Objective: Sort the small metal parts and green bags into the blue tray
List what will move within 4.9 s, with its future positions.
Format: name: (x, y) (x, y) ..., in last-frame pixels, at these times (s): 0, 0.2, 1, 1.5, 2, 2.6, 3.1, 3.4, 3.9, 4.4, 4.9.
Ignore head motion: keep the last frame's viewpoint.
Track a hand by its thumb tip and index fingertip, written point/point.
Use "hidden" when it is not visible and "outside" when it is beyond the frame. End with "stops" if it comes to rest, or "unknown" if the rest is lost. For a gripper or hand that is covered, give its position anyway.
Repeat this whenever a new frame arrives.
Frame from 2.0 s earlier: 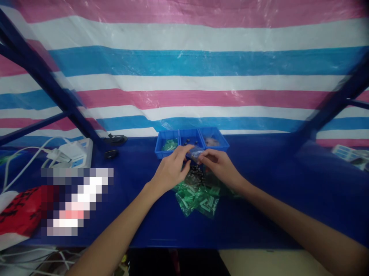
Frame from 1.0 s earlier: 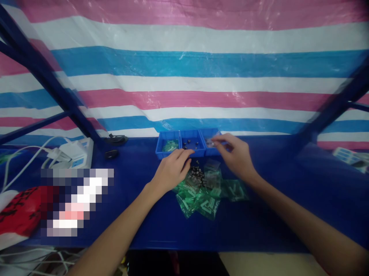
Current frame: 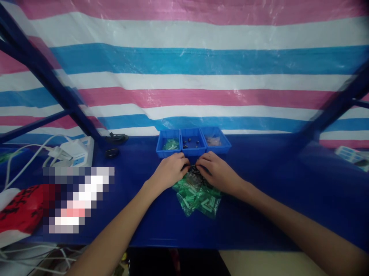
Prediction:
left hand: (188, 167)/(189, 166) (188, 166)/(188, 166) (193, 163)/(194, 161) (194, 165)/(194, 164) (193, 162)/(197, 160) (194, 163)/(196, 161) (194, 162)/(197, 161) (195, 163)/(198, 165) (194, 167)/(198, 168) (198, 168)/(194, 169) (196, 164)/(194, 168)
right hand: (198, 166)/(196, 168) (198, 166)/(196, 169) (199, 164)/(195, 164) (198, 164)/(195, 164) (198, 163)/(196, 166) (197, 162)/(197, 163) (200, 158)/(199, 167) (199, 166)/(198, 166) (198, 168)/(200, 166) (200, 162)/(197, 165) (198, 168)/(198, 168)

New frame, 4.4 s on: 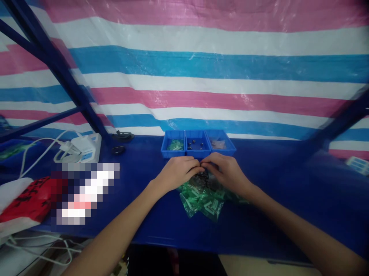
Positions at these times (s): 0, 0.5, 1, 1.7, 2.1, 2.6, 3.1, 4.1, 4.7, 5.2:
small dark metal part: (201, 163) (202, 162) (203, 149) hidden hidden hidden hidden hidden hidden hidden
small clear bag of brownish parts: hidden hidden hidden hidden (211, 165) (203, 160) (203, 161) (202, 158) (200, 159) (201, 162)
left hand: (202, 170)/(198, 170) (201, 165)/(198, 169) (196, 161)/(195, 161) (193, 162)/(193, 162) (194, 163)/(195, 164) (198, 166)/(203, 154) (198, 162)/(200, 161) (195, 164)/(203, 152) (197, 160)/(199, 159) (197, 161)/(202, 154)
right hand: (204, 164)/(201, 166) (202, 169)/(202, 169) (204, 152)/(203, 151) (213, 167)/(212, 163) (215, 165)/(215, 167) (210, 157)/(208, 160) (209, 159)/(206, 157) (206, 159)/(206, 161) (203, 163)/(202, 162) (203, 162)/(204, 163)

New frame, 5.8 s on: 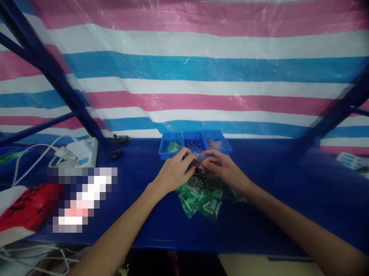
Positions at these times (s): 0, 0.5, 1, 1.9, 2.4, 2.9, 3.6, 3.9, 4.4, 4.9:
small clear bag of brownish parts: (199, 158) (203, 157) (213, 144) stops
small dark metal part: hidden hidden hidden hidden hidden (205, 162) (199, 162) stops
left hand: (194, 166)/(197, 160) (197, 164)/(200, 155) (189, 160)/(193, 157) (189, 165)/(192, 162) (189, 164)/(192, 162) (189, 164)/(191, 163) (198, 171)/(197, 168) (199, 169)/(195, 168) (199, 166)/(195, 165) (199, 164)/(197, 161)
right hand: (202, 162)/(201, 155) (209, 154)/(208, 156) (219, 147)/(215, 144) (209, 165)/(199, 166) (210, 163)/(208, 166) (208, 164)/(206, 166) (203, 163)/(199, 162) (202, 164)/(196, 165) (201, 166)/(197, 166) (201, 166)/(199, 166)

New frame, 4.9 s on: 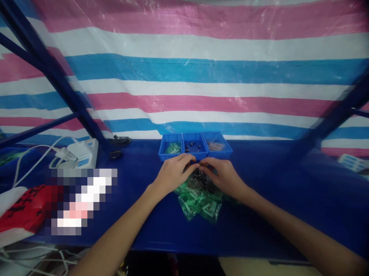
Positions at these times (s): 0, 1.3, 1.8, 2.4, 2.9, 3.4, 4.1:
small dark metal part: (198, 163) (200, 162) (199, 164) (199, 163) (202, 158) (199, 147) hidden
left hand: (198, 166)/(197, 163) (198, 166)/(200, 162) (197, 169)/(199, 165) (198, 167)/(197, 167) (193, 165)/(194, 164) (187, 164)/(188, 163) (187, 171)/(186, 168)
right hand: (201, 167)/(199, 168) (202, 166)/(200, 169) (200, 166)/(203, 173) (201, 168)/(200, 167) (204, 161)/(200, 158) (202, 149)/(198, 146) (198, 173)/(194, 175)

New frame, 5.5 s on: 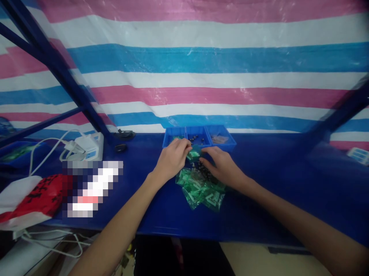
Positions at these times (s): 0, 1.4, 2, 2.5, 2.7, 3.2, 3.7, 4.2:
small green bag: (194, 156) (199, 156) (200, 151) (201, 152) (202, 152) (200, 147) (201, 150) (201, 146)
left hand: (191, 148)/(190, 148) (192, 162)/(192, 155) (196, 156)/(197, 149) (195, 159)/(200, 146) (194, 159)/(200, 146) (195, 155)/(199, 140) (194, 155)/(201, 144) (195, 154)/(197, 140)
right hand: (202, 159)/(199, 153) (208, 151)/(202, 148) (204, 154)/(205, 159) (204, 151)/(205, 158) (204, 152)/(206, 160) (205, 149)/(204, 157) (209, 147)/(205, 145) (205, 150)/(210, 158)

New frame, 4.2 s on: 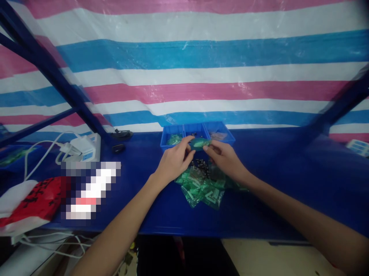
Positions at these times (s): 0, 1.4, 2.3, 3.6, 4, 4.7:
small green bag: (199, 143) (175, 138) stops
left hand: (193, 152)/(195, 138) (172, 142)/(174, 137) (192, 161)/(193, 162) (196, 157)/(196, 157) (197, 155)/(197, 158) (193, 159)/(195, 159)
right hand: (203, 147)/(208, 155) (200, 159)/(195, 159) (201, 159)/(199, 161) (201, 158)/(198, 156) (197, 161)/(199, 161) (199, 159)/(197, 156)

